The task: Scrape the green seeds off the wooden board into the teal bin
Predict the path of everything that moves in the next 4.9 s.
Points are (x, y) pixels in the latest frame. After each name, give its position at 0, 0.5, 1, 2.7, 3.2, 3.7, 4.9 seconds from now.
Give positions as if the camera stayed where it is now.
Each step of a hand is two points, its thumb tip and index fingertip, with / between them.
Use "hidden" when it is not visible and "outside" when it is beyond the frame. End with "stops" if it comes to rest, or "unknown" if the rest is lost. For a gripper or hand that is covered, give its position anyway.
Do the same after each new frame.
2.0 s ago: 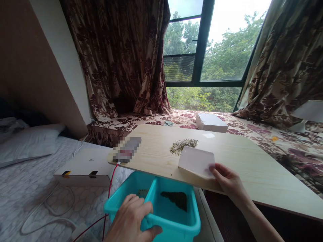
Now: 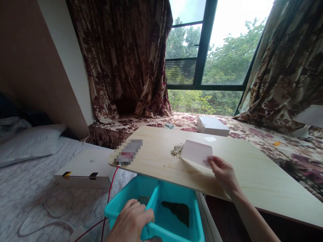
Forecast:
white plastic scraper: (196, 153) (194, 154) (197, 160) (204, 157) (198, 154) (197, 155) (195, 158)
teal two-compartment bin: (154, 210) (153, 211) (153, 211) hidden hidden hidden (160, 215)
right hand: (208, 158)/(205, 158) (206, 159)/(203, 159) (209, 165)/(206, 165) (217, 165)/(215, 163) (210, 159)/(207, 159) (208, 160)/(205, 159) (208, 162)/(203, 161)

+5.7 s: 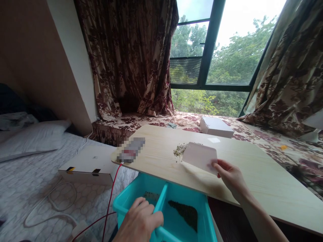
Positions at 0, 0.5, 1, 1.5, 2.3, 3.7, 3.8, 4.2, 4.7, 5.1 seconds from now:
white plastic scraper: (200, 157) (196, 159) (196, 159) (192, 156) (203, 157) (196, 158) (196, 158) (194, 157) (194, 174) (209, 159)
teal two-compartment bin: (163, 210) (162, 211) (161, 210) (156, 207) (162, 209) (157, 212) (157, 211) (153, 210) (154, 210) (172, 217)
left hand: (167, 239)/(154, 227) (166, 237)/(154, 227) outside/(154, 226) (157, 241)/(149, 226) (162, 234)/(153, 226) (156, 241)/(151, 229) (156, 238)/(151, 228) (154, 236)/(147, 226) (153, 235)/(147, 226) outside/(165, 234)
right hand: (212, 162)/(209, 162) (210, 164)/(207, 164) (210, 164)/(206, 163) (204, 161)/(201, 161) (217, 162)/(213, 162) (208, 161)/(206, 162) (209, 161)/(206, 162) (207, 162)/(204, 163) (208, 173)/(206, 175) (221, 165)/(220, 164)

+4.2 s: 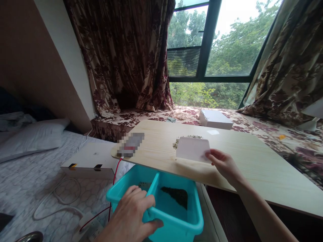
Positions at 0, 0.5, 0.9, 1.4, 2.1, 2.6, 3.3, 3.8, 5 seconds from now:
white plastic scraper: (193, 149) (193, 165) (208, 150) (196, 151) (215, 145) (198, 149) (198, 152) (192, 148) (181, 157)
teal two-compartment bin: (154, 200) (155, 200) (173, 205) (178, 205) (179, 202) (176, 203) (180, 207) (181, 204) (181, 209)
left hand: (155, 223)/(149, 214) (155, 222)/(149, 214) (177, 241)/(166, 220) outside/(173, 218) (176, 212)/(173, 214) (184, 237)/(170, 213) (190, 239)/(176, 219) (189, 241)/(176, 218) outside/(178, 220)
right hand: (206, 153)/(203, 154) (207, 164)/(205, 166) (220, 156)/(219, 155) (208, 157)/(206, 157) (227, 153)/(224, 153) (211, 154)/(208, 154) (209, 157)/(206, 157) (203, 155)/(200, 155) (193, 161)/(190, 163)

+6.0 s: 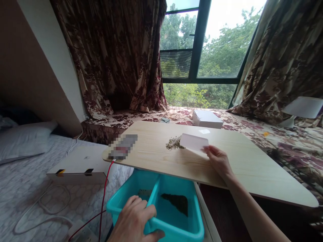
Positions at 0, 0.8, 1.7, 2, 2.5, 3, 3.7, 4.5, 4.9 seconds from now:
white plastic scraper: (194, 144) (196, 150) (190, 161) (199, 149) (196, 151) (194, 147) (191, 149) (196, 153) (190, 147)
left hand: (154, 233)/(150, 224) (156, 229)/(149, 223) (155, 226)/(146, 220) (153, 229)/(147, 221) (154, 228)/(147, 220) (153, 229)/(147, 221) (153, 226)/(148, 219) stops
right hand: (204, 147)/(201, 147) (210, 153)/(207, 154) (204, 160)/(202, 161) (210, 154)/(208, 152) (209, 155)/(206, 153) (206, 153)/(203, 151) (204, 153)/(201, 152) (209, 158)/(206, 157) (202, 151)/(199, 151)

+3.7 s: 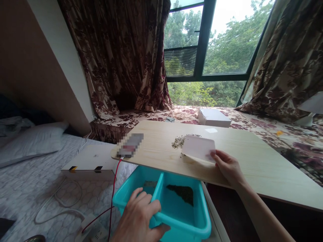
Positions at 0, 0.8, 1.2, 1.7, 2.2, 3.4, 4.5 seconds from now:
white plastic scraper: (198, 149) (203, 153) (197, 146) (193, 156) (196, 145) (207, 148) (206, 148)
left hand: (161, 224)/(156, 217) (161, 223)/(156, 216) (159, 223)/(155, 215) (157, 222)/(152, 214) (157, 222)/(152, 214) (165, 229)/(158, 220) (169, 230)/(161, 221)
right hand: (212, 153)/(209, 151) (218, 158)/(215, 156) (210, 151)/(207, 150) (207, 157)/(205, 157) (207, 149)/(205, 149) (218, 154)/(216, 152) (220, 152)/(216, 152)

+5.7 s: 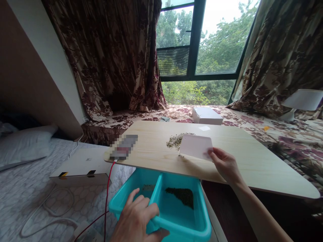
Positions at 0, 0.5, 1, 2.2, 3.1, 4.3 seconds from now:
white plastic scraper: (196, 147) (194, 146) (195, 146) (194, 148) (203, 144) (197, 148)
left hand: (162, 228)/(154, 221) (161, 229)/(154, 220) (161, 229)/(153, 220) (157, 226)/(151, 219) (158, 227)/(153, 218) (158, 229)/(152, 220)
right hand: (209, 151)/(205, 150) (207, 149)/(203, 149) (207, 150)/(203, 150) (206, 152)/(204, 151) (214, 149)/(212, 147) (208, 152)/(207, 152)

